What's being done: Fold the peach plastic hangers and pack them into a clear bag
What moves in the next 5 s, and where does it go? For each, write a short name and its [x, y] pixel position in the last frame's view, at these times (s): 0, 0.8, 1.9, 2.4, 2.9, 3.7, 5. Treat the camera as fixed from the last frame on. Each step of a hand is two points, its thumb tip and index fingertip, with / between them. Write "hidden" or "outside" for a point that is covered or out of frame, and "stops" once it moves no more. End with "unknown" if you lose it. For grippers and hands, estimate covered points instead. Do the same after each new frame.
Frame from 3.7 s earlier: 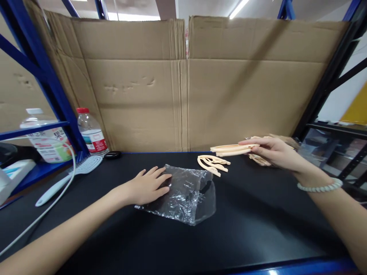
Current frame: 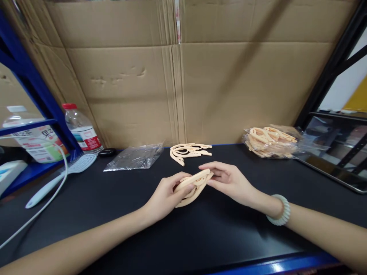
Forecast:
peach folding hanger: [192, 187] [181, 184] [180, 214] [181, 225] [181, 222] [182, 190] [188, 184]
left hand: [194, 185]/[196, 181] [177, 167]/[181, 178] [198, 193]/[196, 203] [197, 198]/[191, 216] [198, 198]/[189, 216] [186, 174]/[192, 169] [187, 173]/[189, 179]
right hand: [206, 183]/[200, 168] [213, 163]/[215, 169] [204, 189]/[201, 191] [207, 201]/[204, 208] [208, 206]/[206, 213] [227, 176]/[218, 155] [204, 190]/[203, 189]

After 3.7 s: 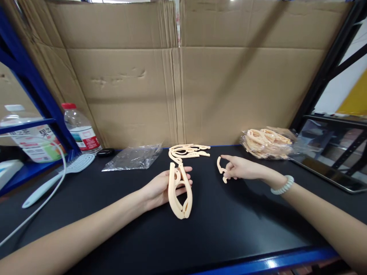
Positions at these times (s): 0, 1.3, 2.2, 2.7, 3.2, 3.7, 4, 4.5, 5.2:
peach folding hanger: [180, 190] [186, 184] [180, 180] [181, 179] [181, 179] [183, 181] [186, 188] [188, 188] [187, 195]
curved peach hanger arm: hidden [214, 169] [227, 157] [212, 173] [212, 173] [207, 163] stops
left hand: [184, 174]/[190, 169] [186, 173]/[187, 179] [181, 171]/[181, 179] [182, 171]/[182, 178] [182, 171]/[182, 178] [186, 171]/[188, 177] [191, 176]/[191, 175] [189, 178]/[190, 178] [186, 188]/[185, 191]
right hand: [225, 177]/[216, 156] [202, 190]/[201, 189] [224, 160]/[219, 159] [220, 179]/[215, 174] [216, 179]/[213, 174] [209, 184]/[202, 177] [204, 196]/[198, 194] [204, 180]/[194, 171] [197, 185]/[198, 197]

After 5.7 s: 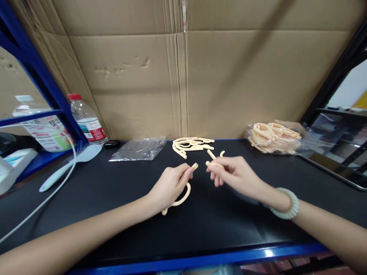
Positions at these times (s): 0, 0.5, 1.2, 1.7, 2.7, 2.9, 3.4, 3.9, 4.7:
peach folding hanger: [179, 191] [184, 182] [188, 183] [196, 173] [187, 182] [187, 182] [184, 176] [193, 165] [189, 161]
small peach hanger tip: [214, 167] [220, 156] [221, 157] [221, 157] [221, 157] [221, 157] [221, 157] hidden hidden
peach hanger hook: hidden hidden hidden [213, 171] [209, 184] [209, 183] [208, 169] [203, 162] [204, 163]
left hand: [192, 170]/[190, 182] [187, 160]/[182, 167] [188, 163]/[182, 167] [192, 174]/[189, 155] [203, 198]/[197, 200] [202, 198]/[198, 201] [200, 192]/[195, 193] [196, 178]/[199, 179] [191, 179]/[198, 173]
right hand: [212, 168]/[213, 180] [224, 157]/[216, 161] [205, 196]/[195, 187] [206, 190]/[207, 189] [203, 207]/[207, 205] [202, 207]/[206, 205] [205, 183]/[203, 181] [205, 171]/[202, 171] [217, 173]/[215, 171]

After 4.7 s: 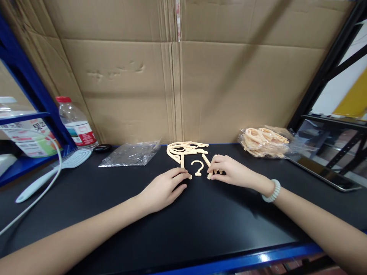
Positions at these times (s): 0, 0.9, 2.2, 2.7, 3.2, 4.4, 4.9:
peach folding hanger: [188, 146] [188, 146] [188, 146] [187, 146] [185, 145] [193, 185] [186, 170]
left hand: [185, 185]/[192, 179] [183, 185]/[192, 179] [174, 175]/[179, 173] [176, 150]/[176, 145] [172, 142]/[170, 139] [196, 189]/[195, 186] [180, 166]/[178, 168]
right hand: [210, 178]/[208, 176] [215, 170]/[213, 169] [213, 192]/[209, 197] [211, 187]/[207, 192] [212, 186]/[207, 190] [203, 181]/[204, 182] [207, 168]/[210, 171]

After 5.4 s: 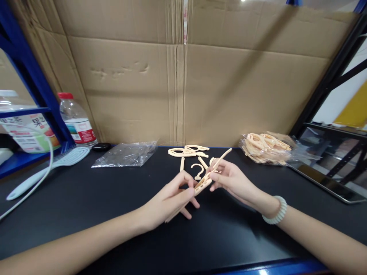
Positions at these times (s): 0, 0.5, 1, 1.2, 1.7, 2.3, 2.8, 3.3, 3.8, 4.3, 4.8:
peach folding hanger: [194, 191] [177, 217] [177, 224] [177, 224] [173, 205] [185, 200] [186, 199] [190, 189] [187, 186] [185, 185] [180, 183]
small peach hanger tip: hidden [216, 181] [219, 193] [222, 199] [231, 148] [223, 166] stops
left hand: [199, 188]/[193, 191] [200, 195]/[197, 207] [201, 199]/[192, 217] [201, 200]/[193, 218] [194, 184]/[196, 184] [187, 182]/[193, 172] [188, 178]/[193, 170] [197, 184]/[198, 185] [190, 179]/[190, 179] [190, 177]/[188, 177] [183, 174]/[184, 175]
right hand: [208, 175]/[211, 172] [200, 191]/[200, 194] [206, 192]/[204, 206] [207, 194]/[205, 209] [223, 158]/[220, 157] [227, 166]/[222, 161] [196, 225]/[189, 212] [194, 215]/[194, 203] [198, 199]/[196, 196] [201, 193]/[202, 196] [207, 184]/[207, 191]

